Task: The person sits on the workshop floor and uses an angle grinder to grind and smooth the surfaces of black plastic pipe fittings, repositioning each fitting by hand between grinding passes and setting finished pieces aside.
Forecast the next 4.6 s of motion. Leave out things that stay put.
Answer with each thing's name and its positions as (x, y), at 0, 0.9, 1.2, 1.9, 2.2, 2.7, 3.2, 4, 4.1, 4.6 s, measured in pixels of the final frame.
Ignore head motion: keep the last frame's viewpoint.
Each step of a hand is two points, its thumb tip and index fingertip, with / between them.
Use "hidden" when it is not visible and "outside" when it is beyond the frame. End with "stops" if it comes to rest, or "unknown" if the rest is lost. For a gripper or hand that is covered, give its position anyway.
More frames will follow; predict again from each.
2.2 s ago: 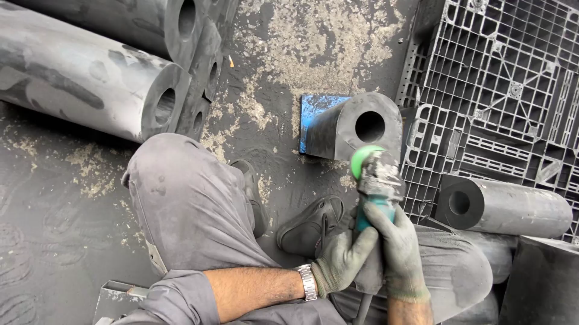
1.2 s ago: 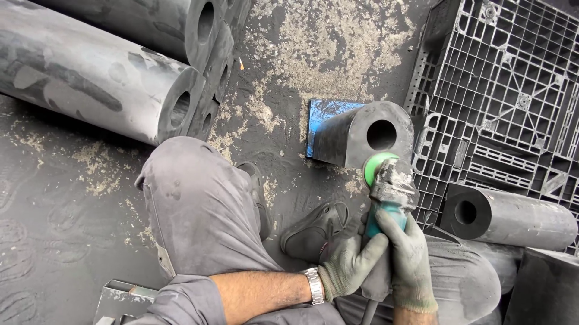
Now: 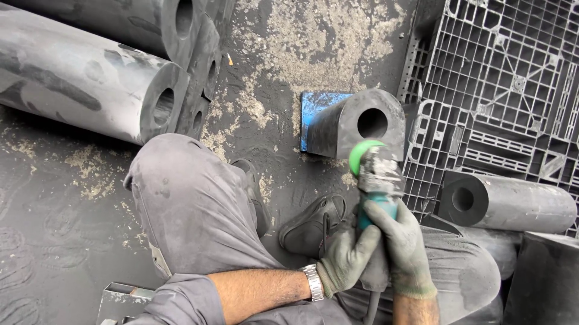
teal angle grinder with green disc: (376, 203) (386, 199) (366, 195) (394, 200) (397, 198) (400, 204) (406, 207) (428, 218) (423, 219) (375, 221)
black D-shaped pipe fitting: (355, 125) (355, 125) (355, 125) (355, 125) (355, 125) (355, 125) (355, 125) (368, 135) (368, 133) (355, 138)
left hand: (376, 232)/(370, 245) (384, 224)/(375, 247) (366, 221)/(369, 229) (389, 223)/(378, 245) (393, 225)/(383, 235) (394, 242)/(397, 235) (400, 244)/(402, 237) (364, 133)/(321, 104) (367, 127)/(326, 93) (354, 124)/(371, 90)
right hand: (372, 205)/(369, 199) (382, 199)/(376, 193) (358, 198)/(358, 187) (392, 198)/(385, 193) (397, 197)/(390, 191) (400, 205)/(395, 196) (408, 206)/(401, 200) (442, 219)/(427, 205) (436, 219)/(420, 206) (378, 225)/(368, 214)

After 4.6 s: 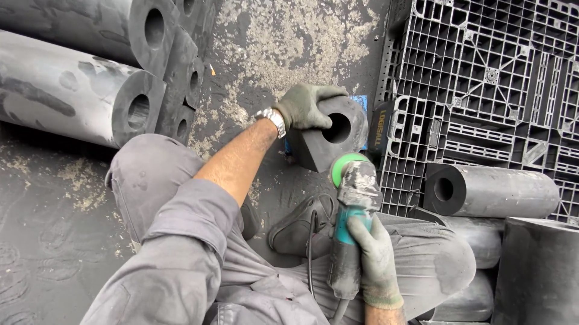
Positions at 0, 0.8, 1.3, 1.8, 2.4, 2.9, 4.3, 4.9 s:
teal angle grinder with green disc: (354, 215) (351, 197) (353, 200) (367, 200) (353, 204) (341, 210) (392, 199) (361, 206)
left hand: (330, 122)/(343, 88) (339, 96)/(338, 93) (339, 93)/(337, 92) (340, 91)/(336, 92) (338, 89)/(335, 91) (337, 90)/(334, 91) (326, 92)/(319, 86) (327, 130)/(341, 80)
right hand: (355, 218)/(348, 209) (349, 199)/(343, 191) (354, 201)/(346, 194) (370, 201)/(360, 195) (350, 209)/(348, 199) (335, 217)/(337, 207) (400, 205)/(387, 192) (360, 213)/(355, 203)

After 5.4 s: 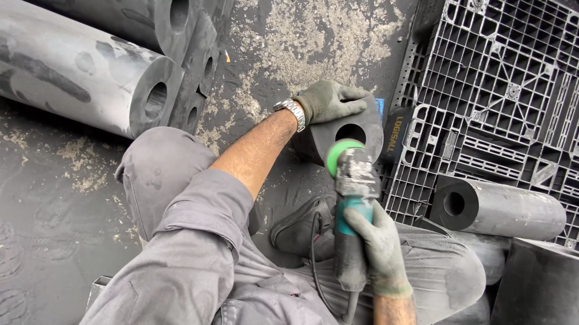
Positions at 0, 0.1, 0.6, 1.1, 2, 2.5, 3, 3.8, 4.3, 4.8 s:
teal angle grinder with green disc: (353, 206) (370, 214) (382, 216) (377, 219) (346, 208) (356, 216) (365, 222) (382, 232) (354, 219) (361, 224)
black D-shaped pipe fitting: (338, 132) (339, 135) (341, 138) (342, 137) (343, 132) (343, 131) (343, 133) stops
left hand: (363, 111)/(367, 96) (365, 109)/(366, 96) (364, 110)/(364, 98) (364, 107)/(358, 101) (363, 102)/(357, 97) (364, 99)/(361, 95) (365, 100)/(361, 94) (339, 133)/(332, 86) (341, 134)/(357, 96) (342, 136)/(357, 94)
right hand: (350, 211)/(346, 201) (369, 216)/(362, 204) (381, 217)/(372, 208) (377, 222)/(366, 215) (343, 213)/(340, 202) (354, 222)/(350, 215) (364, 227)/(359, 223) (377, 239)/(373, 222) (348, 227)/(346, 215) (354, 232)/(355, 219)

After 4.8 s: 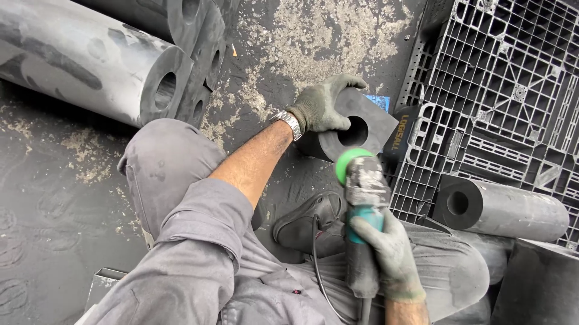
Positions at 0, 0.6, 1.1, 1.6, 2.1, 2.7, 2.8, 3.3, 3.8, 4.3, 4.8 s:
teal angle grinder with green disc: (363, 214) (367, 215) (370, 218) (384, 219) (385, 204) (401, 199) (389, 202) (392, 205) (382, 213) (392, 221) (373, 227)
left hand: (346, 126)/(362, 85) (346, 127)/(367, 83) (346, 125)/(367, 81) (346, 129)/(367, 82) (360, 98)/(365, 80) (360, 100)/(366, 79) (360, 102)/(365, 80) (359, 98)/(365, 79) (359, 99)/(362, 85) (358, 95)/(359, 89) (352, 98)/(347, 92)
right hand: (356, 220)/(356, 209) (361, 222)/(360, 207) (364, 225)/(361, 211) (379, 225)/(375, 211) (382, 206)/(376, 197) (399, 200)/(390, 195) (388, 204)/(382, 197) (393, 205)/(384, 199) (380, 216)/(372, 208) (394, 223)/(379, 218) (372, 229)/(365, 215)

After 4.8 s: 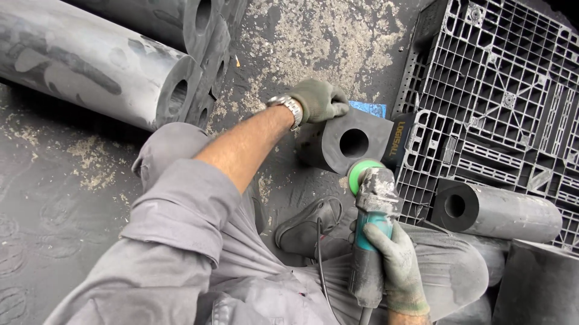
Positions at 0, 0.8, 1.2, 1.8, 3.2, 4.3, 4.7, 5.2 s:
teal angle grinder with green disc: (372, 224) (351, 201) (363, 215) (354, 191) (363, 216) (354, 208) (347, 199) (348, 193)
left hand: (348, 104)/(343, 98) (340, 110)/(344, 104) (340, 112)/(347, 109) (341, 109)/(348, 105) (334, 113)/(334, 92) (333, 112)/(331, 95) (332, 108)/(336, 100) (332, 102)/(336, 101)
right hand: (371, 225)/(364, 213) (346, 205)/(343, 199) (359, 218)/(354, 213) (350, 194)/(346, 189) (359, 220)/(356, 212) (347, 214)/(346, 203) (341, 204)/(341, 194) (340, 197)/(338, 189)

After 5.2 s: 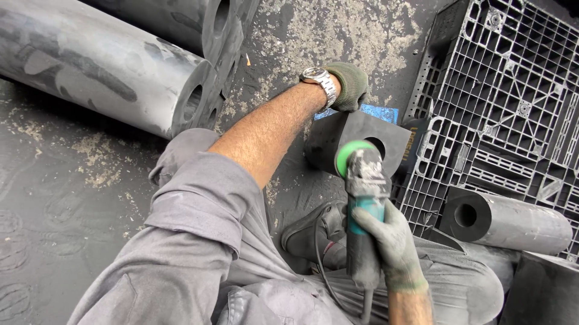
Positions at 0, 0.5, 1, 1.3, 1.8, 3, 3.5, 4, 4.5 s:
teal angle grinder with green disc: (365, 206) (376, 210) (429, 242) (442, 236) (446, 244) (427, 226) (372, 185) (296, 141) (320, 154)
black D-shaped pipe fitting: (356, 142) (356, 144) (356, 144) (353, 145) (341, 135) (350, 146) (358, 144) stops
left hand: (347, 107)/(351, 105) (350, 76)/(345, 78) (350, 98)/(341, 94) (376, 194)/(357, 174) (339, 161)/(332, 133) (313, 130)/(309, 126) (316, 138)/(307, 134) (282, 142)/(284, 149) (308, 151)/(303, 155)
right hand: (358, 210)/(354, 200) (372, 214)/(368, 203) (434, 244)/(419, 229) (453, 240)/(433, 224) (455, 245)/(437, 232) (429, 228)/(419, 214) (371, 183)/(365, 177) (296, 132)/(292, 137) (322, 140)/(314, 142)

